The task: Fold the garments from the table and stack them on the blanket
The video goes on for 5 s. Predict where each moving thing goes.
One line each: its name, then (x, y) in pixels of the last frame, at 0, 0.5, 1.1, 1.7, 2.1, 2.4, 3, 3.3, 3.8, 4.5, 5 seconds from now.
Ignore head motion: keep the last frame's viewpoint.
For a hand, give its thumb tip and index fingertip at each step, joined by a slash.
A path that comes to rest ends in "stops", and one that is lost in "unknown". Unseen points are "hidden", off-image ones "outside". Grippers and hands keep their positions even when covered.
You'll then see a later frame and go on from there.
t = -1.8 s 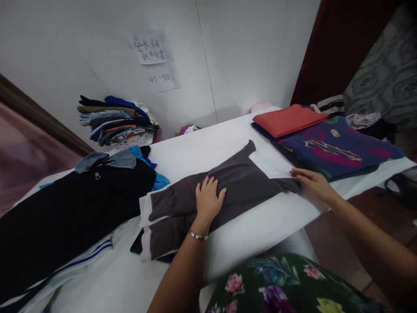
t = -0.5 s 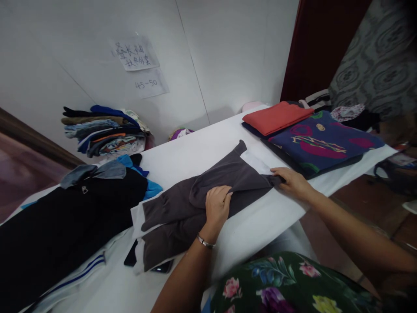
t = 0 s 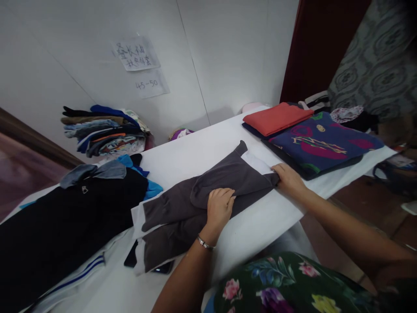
left hand: (233, 196)/(237, 192) (233, 195)/(236, 191) (233, 196)/(237, 193) (235, 200)/(237, 196) (232, 168)/(232, 166) (231, 159)/(229, 159) (233, 159)/(233, 159) (231, 158)/(232, 158) (226, 160)/(227, 164) (225, 157)/(226, 157) (225, 160)/(226, 162)
right hand: (277, 179)/(269, 171) (280, 183)/(271, 171) (278, 179)/(271, 165) (281, 179)/(278, 176) (262, 153)/(257, 149) (243, 149)/(239, 139) (245, 148)/(239, 149) (240, 149)/(237, 151) (232, 143)/(232, 138) (236, 153)/(238, 155) (230, 154)/(229, 150)

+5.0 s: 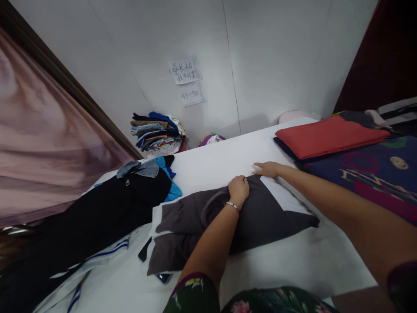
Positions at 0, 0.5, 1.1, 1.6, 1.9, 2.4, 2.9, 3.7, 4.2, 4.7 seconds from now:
left hand: (245, 179)/(246, 180) (244, 177)/(246, 177) (243, 180)/(246, 180) (242, 181)/(246, 179) (242, 181)/(246, 179) (243, 180)/(247, 175) (239, 219)/(232, 207) (169, 218)/(163, 220) (165, 210)/(169, 211) (173, 226)/(170, 212)
right hand: (252, 171)/(253, 166) (260, 171)/(259, 170) (265, 165)/(269, 166) (264, 169)/(266, 164) (259, 184)/(259, 171) (260, 190)/(261, 178) (262, 188)/(263, 177) unknown

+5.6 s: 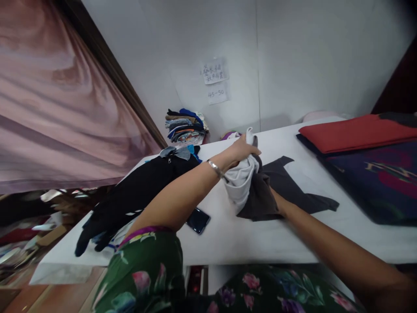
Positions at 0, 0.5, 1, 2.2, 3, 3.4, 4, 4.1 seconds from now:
dark gray and white garment: (262, 187) (285, 192) (291, 191) (284, 186) (285, 188) (285, 189) (282, 188) (281, 187)
left hand: (260, 154)/(256, 139) (304, 163)/(291, 150) unknown

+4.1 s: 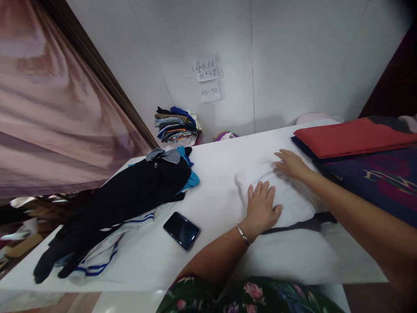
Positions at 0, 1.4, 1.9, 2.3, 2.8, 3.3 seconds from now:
left hand: (281, 206)/(275, 188) (244, 162)/(241, 168) (243, 175)/(242, 181) (254, 169)/(251, 174) (255, 176)/(251, 174) (253, 175)/(249, 173)
right hand: (274, 162)/(272, 155) (277, 225)/(267, 223) (270, 230)/(256, 224) (260, 226)/(256, 227) (259, 242)/(267, 249) (286, 189)/(287, 177)

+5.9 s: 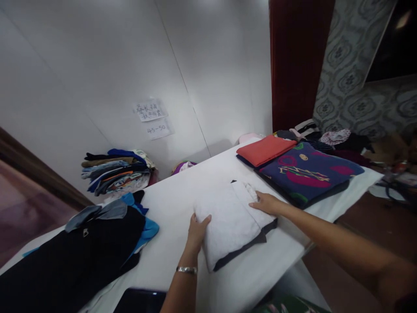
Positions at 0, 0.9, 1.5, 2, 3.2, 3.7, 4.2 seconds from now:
dark gray and white garment: (232, 221) (234, 225) (232, 228) (279, 176) (306, 169) (305, 169) (302, 169)
left hand: (208, 216)/(197, 212) (203, 208)/(200, 206) (206, 216)/(210, 217) (247, 174)/(245, 172) unknown
right hand: (250, 205)/(250, 194) (241, 190)/(244, 182) (250, 197)/(246, 191) (298, 155)/(290, 147) (292, 155)/(290, 155) (305, 151)/(306, 149) (307, 149)/(309, 148)

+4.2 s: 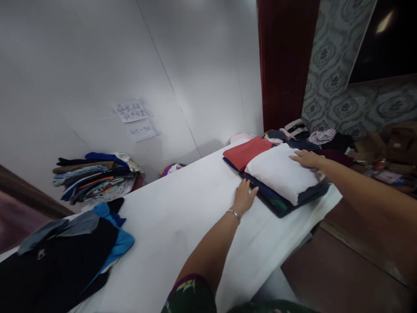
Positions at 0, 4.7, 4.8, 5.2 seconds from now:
black top with gray collar: (49, 270) (138, 283) (189, 259) (193, 258)
left hand: (259, 189)/(253, 182) outside outside (168, 265)/(171, 264)

